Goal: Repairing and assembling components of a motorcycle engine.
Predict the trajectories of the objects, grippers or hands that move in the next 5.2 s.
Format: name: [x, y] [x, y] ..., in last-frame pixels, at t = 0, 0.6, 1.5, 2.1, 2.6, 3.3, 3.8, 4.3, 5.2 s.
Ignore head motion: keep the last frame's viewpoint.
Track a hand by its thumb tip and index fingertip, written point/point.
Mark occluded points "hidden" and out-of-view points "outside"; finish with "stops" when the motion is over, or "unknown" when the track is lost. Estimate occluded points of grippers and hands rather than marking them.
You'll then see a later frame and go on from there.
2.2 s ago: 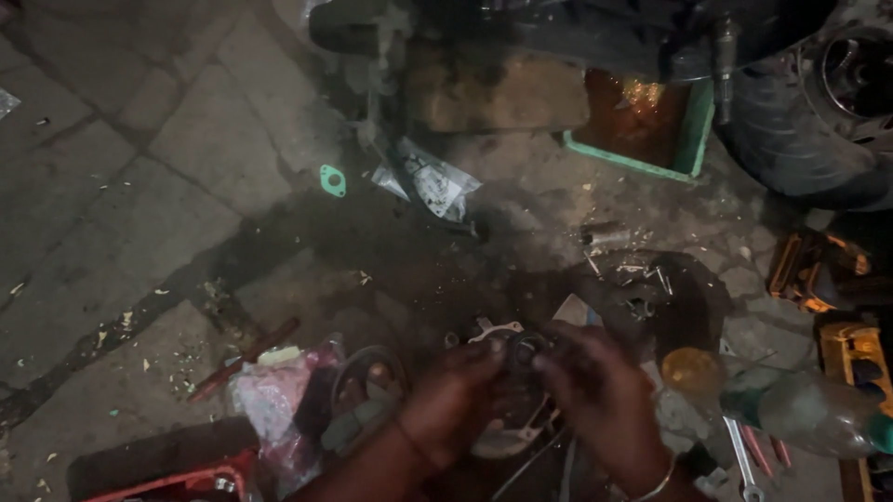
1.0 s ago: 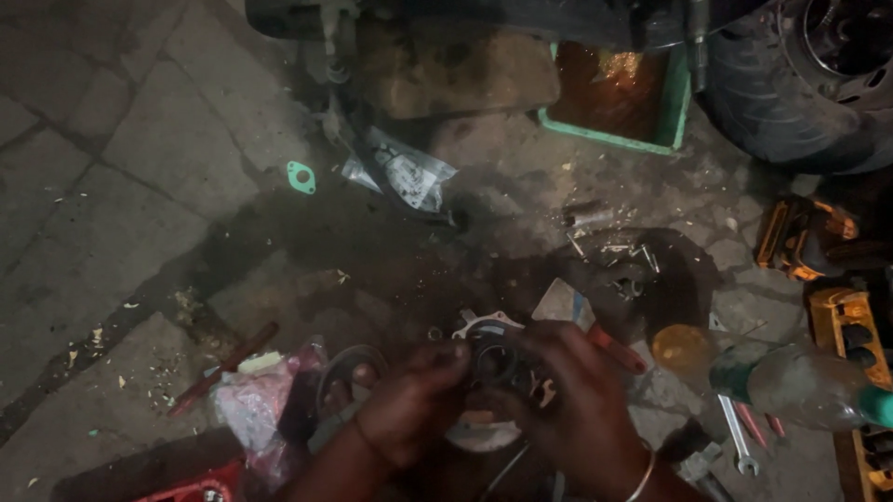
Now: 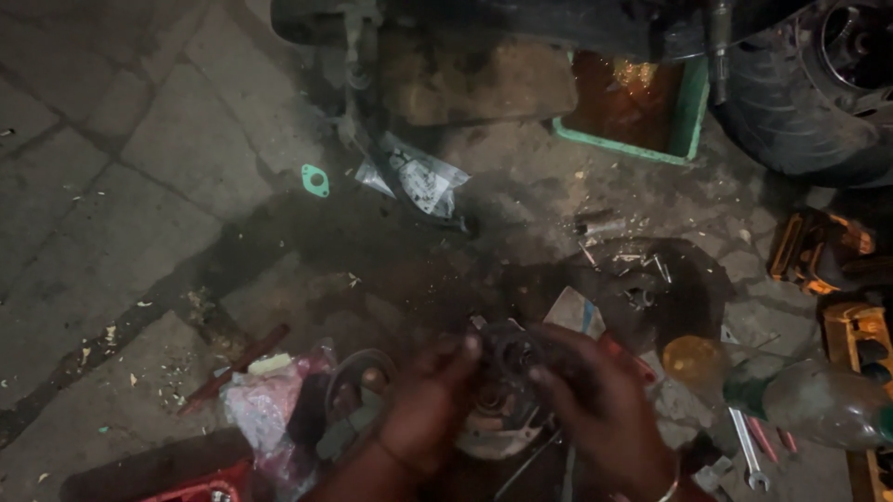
black rubber oil seal: [519, 357] [512, 367] [520, 391] [516, 397] [507, 403] [493, 405] [491, 405] [489, 405] [483, 439]
black rubber oil seal: [491, 343] [494, 366] [498, 387] [484, 387] [479, 398] [473, 400] [470, 399] [465, 399] [460, 432]
left hand: [470, 337]/[490, 352] [481, 363]/[506, 368] [505, 421]/[515, 401] [501, 428]/[500, 359] [489, 440]/[489, 388] [473, 430]/[497, 384] [471, 422]/[506, 380] [464, 424]/[498, 384] [437, 464]/[484, 404]
right hand: [539, 382]/[537, 331] [507, 400]/[519, 333] [507, 423]/[519, 353] [503, 434]/[509, 378] [512, 441]/[508, 388] [496, 447]/[533, 351] [494, 445]/[518, 350] [492, 447]/[510, 360] [483, 479]/[510, 414]

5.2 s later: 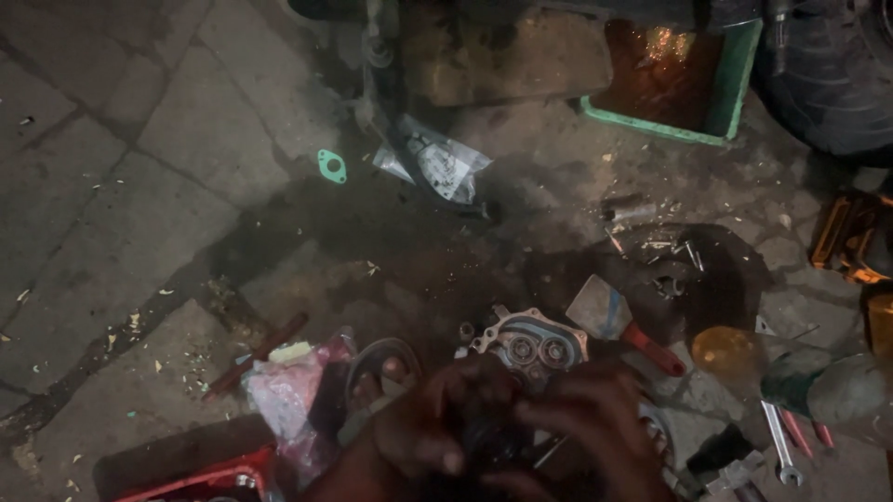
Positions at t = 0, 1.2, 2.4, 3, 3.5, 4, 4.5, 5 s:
silver gearbox cover with bearings: [527, 370] [527, 370] [527, 370] [527, 370] [527, 370] [527, 370] [520, 383] [513, 382]
black rubber oil seal: [498, 435] [507, 408] [518, 397] [513, 394] [515, 395] [518, 386] stops
black rubber oil seal: [474, 428] [480, 402] [396, 376] [381, 375] [372, 374] [400, 381] [484, 343] [574, 317]
left hand: [450, 462]/[500, 399] [486, 431]/[509, 380] [445, 370]/[428, 342] [446, 372]/[427, 342] [453, 365]/[436, 340] [479, 375]/[467, 346] [499, 345]/[485, 308] [525, 336]/[518, 300]
right hand: [497, 475]/[528, 411] [505, 451]/[522, 390] [541, 410]/[520, 378] [528, 409]/[513, 404] [532, 416]/[521, 415] [541, 428]/[539, 381] [526, 449]/[499, 398] [511, 429]/[499, 401]

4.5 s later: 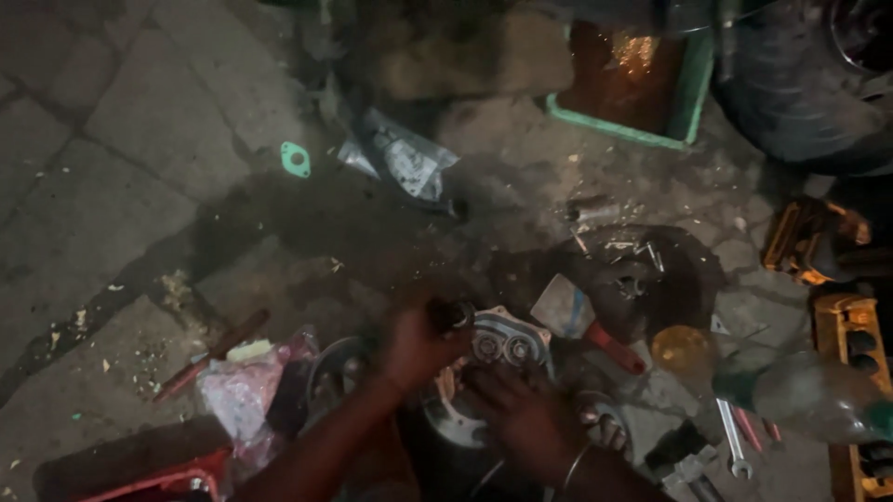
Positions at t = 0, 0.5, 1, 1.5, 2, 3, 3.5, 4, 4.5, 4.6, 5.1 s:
silver gearbox cover with bearings: [488, 374] [480, 373] [529, 354] [493, 369] [490, 366] [507, 370] [507, 370] [507, 370] [492, 365] [491, 357] [492, 335]
black rubber oil seal: [487, 375] [487, 375] [487, 375] [487, 375] [487, 375] [487, 375] [487, 375] [487, 375] [467, 373] [464, 358] [467, 340]
black rubber oil seal: [449, 315] [539, 293] [616, 235] [616, 235] [540, 235] hidden hidden hidden hidden hidden hidden
left hand: [469, 336]/[455, 300] [494, 327]/[488, 292] [493, 325]/[488, 300] [482, 389]/[447, 313] [474, 396]/[472, 382] [700, 265]/[701, 249] [387, 342]/[394, 335] [451, 352]/[443, 322] [458, 351]/[451, 323] [466, 346]/[459, 308] [457, 309]/[452, 279]
right hand: [493, 439]/[468, 389] [479, 419]/[468, 392] [519, 416]/[517, 378] [527, 361]/[520, 342] [535, 268]/[534, 240] unknown

